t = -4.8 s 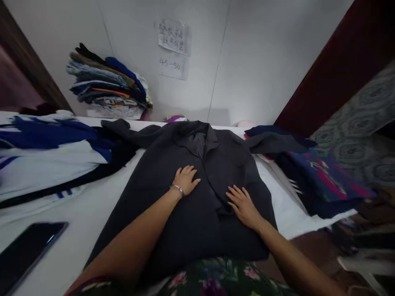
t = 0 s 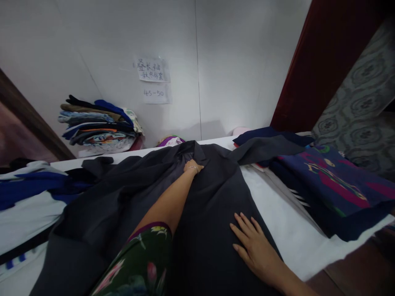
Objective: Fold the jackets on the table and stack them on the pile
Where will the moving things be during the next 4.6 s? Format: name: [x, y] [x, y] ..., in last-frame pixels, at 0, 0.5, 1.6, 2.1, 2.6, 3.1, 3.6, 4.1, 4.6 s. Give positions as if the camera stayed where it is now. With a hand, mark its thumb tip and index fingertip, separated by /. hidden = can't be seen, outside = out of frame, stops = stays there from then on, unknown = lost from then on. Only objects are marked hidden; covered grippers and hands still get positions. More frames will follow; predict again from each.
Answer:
dark gray suit jacket: [179, 207] [179, 204] hidden [178, 214] [178, 214] [178, 214] [173, 230] [150, 257] [150, 257]
right hand: [235, 245]/[228, 224] [236, 246]/[228, 224] [236, 247]/[228, 226] [235, 245]/[229, 224] [247, 247]/[242, 227] [263, 238]/[257, 223] [281, 249]/[273, 231] [224, 268]/[217, 235] [214, 266]/[210, 232]

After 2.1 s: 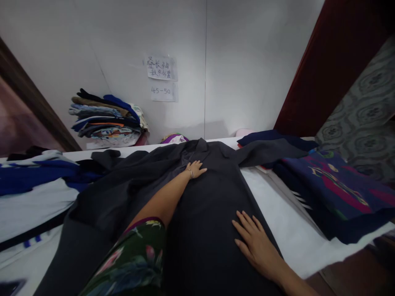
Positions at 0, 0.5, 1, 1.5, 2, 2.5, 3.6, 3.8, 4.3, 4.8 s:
dark gray suit jacket: [182, 207] [182, 207] [182, 207] [177, 223] [164, 241] [164, 241] [182, 193] [181, 195] [177, 202] [164, 218]
left hand: [206, 169]/[204, 163] [201, 205]/[201, 191] [205, 226]/[204, 205] [201, 237]/[198, 211] [199, 207]/[193, 190] [193, 197]/[187, 184] [207, 206]/[201, 191] stops
right hand: [237, 240]/[231, 220] [249, 243]/[244, 224] [264, 236]/[259, 221] [282, 247]/[274, 230] [227, 260]/[220, 230] [218, 258]/[214, 227] [260, 147]/[254, 141] [259, 146]/[256, 145] [266, 140]/[264, 139] [226, 215]/[216, 195]

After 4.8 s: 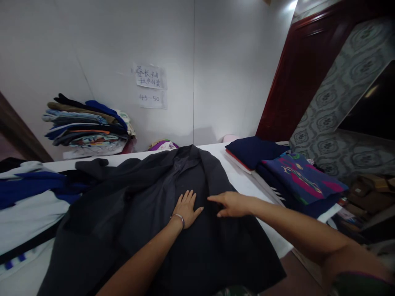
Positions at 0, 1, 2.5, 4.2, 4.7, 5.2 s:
dark gray suit jacket: [173, 212] [183, 219] [183, 229] [158, 222] stops
left hand: [203, 207]/[196, 194] [224, 203]/[227, 203] [181, 112]/[187, 113] [181, 250]/[193, 244] [197, 252]/[204, 258] [193, 227]/[188, 222]
right hand: [220, 211]/[210, 195] [242, 226]/[238, 204] [231, 238]/[223, 207] [195, 168]/[195, 166] [199, 157]/[201, 152] [200, 164]/[204, 156]

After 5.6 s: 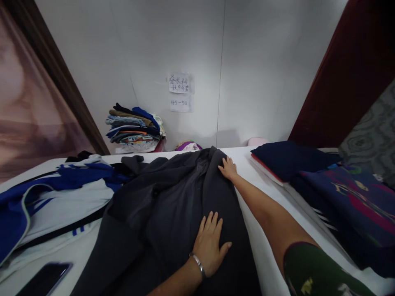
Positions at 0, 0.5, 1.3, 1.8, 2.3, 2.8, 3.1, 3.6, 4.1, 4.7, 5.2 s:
dark gray suit jacket: [180, 219] [180, 219] [180, 219] [180, 219] [180, 219] [180, 219] [180, 219] [180, 219] [180, 219] [180, 219] [188, 233]
right hand: [219, 166]/[222, 159] [207, 168]/[210, 163] [208, 184]/[211, 176] [215, 212]/[215, 201] [212, 169]/[216, 161] [203, 170]/[206, 165] [212, 167]/[215, 161] [210, 166]/[215, 160] [217, 188]/[218, 182] [223, 216]/[223, 202] [222, 215]/[222, 202]

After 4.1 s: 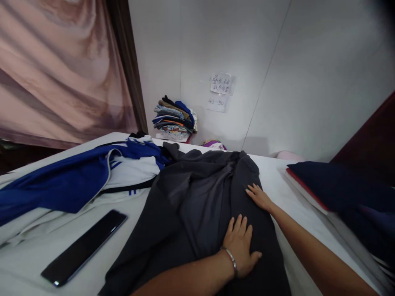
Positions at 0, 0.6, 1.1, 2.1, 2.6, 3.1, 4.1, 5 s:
dark gray suit jacket: [204, 215] [204, 215] [210, 225] [212, 228] [208, 220] [208, 214] [213, 224] [216, 232]
left hand: [265, 255]/[253, 226] [226, 204]/[222, 195] [160, 195]/[162, 189] outside/[224, 265] [155, 241]/[154, 226] [153, 228]/[149, 220] [150, 242]/[148, 237] [152, 249]/[150, 235]
right hand: [245, 191]/[246, 186] [249, 220]/[250, 207] [250, 220]/[250, 207] [234, 174]/[231, 172] [222, 166]/[224, 165] unknown

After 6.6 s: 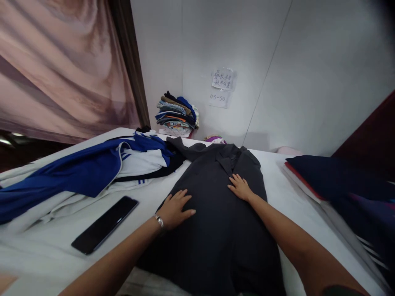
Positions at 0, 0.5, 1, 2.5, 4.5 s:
dark gray suit jacket: [215, 210] [212, 203] hidden [218, 210] [235, 214]
left hand: [192, 210]/[190, 196] [187, 149]/[184, 154] unknown
right hand: [228, 185]/[229, 178] [219, 188]/[221, 179] [219, 187]/[220, 179] unknown

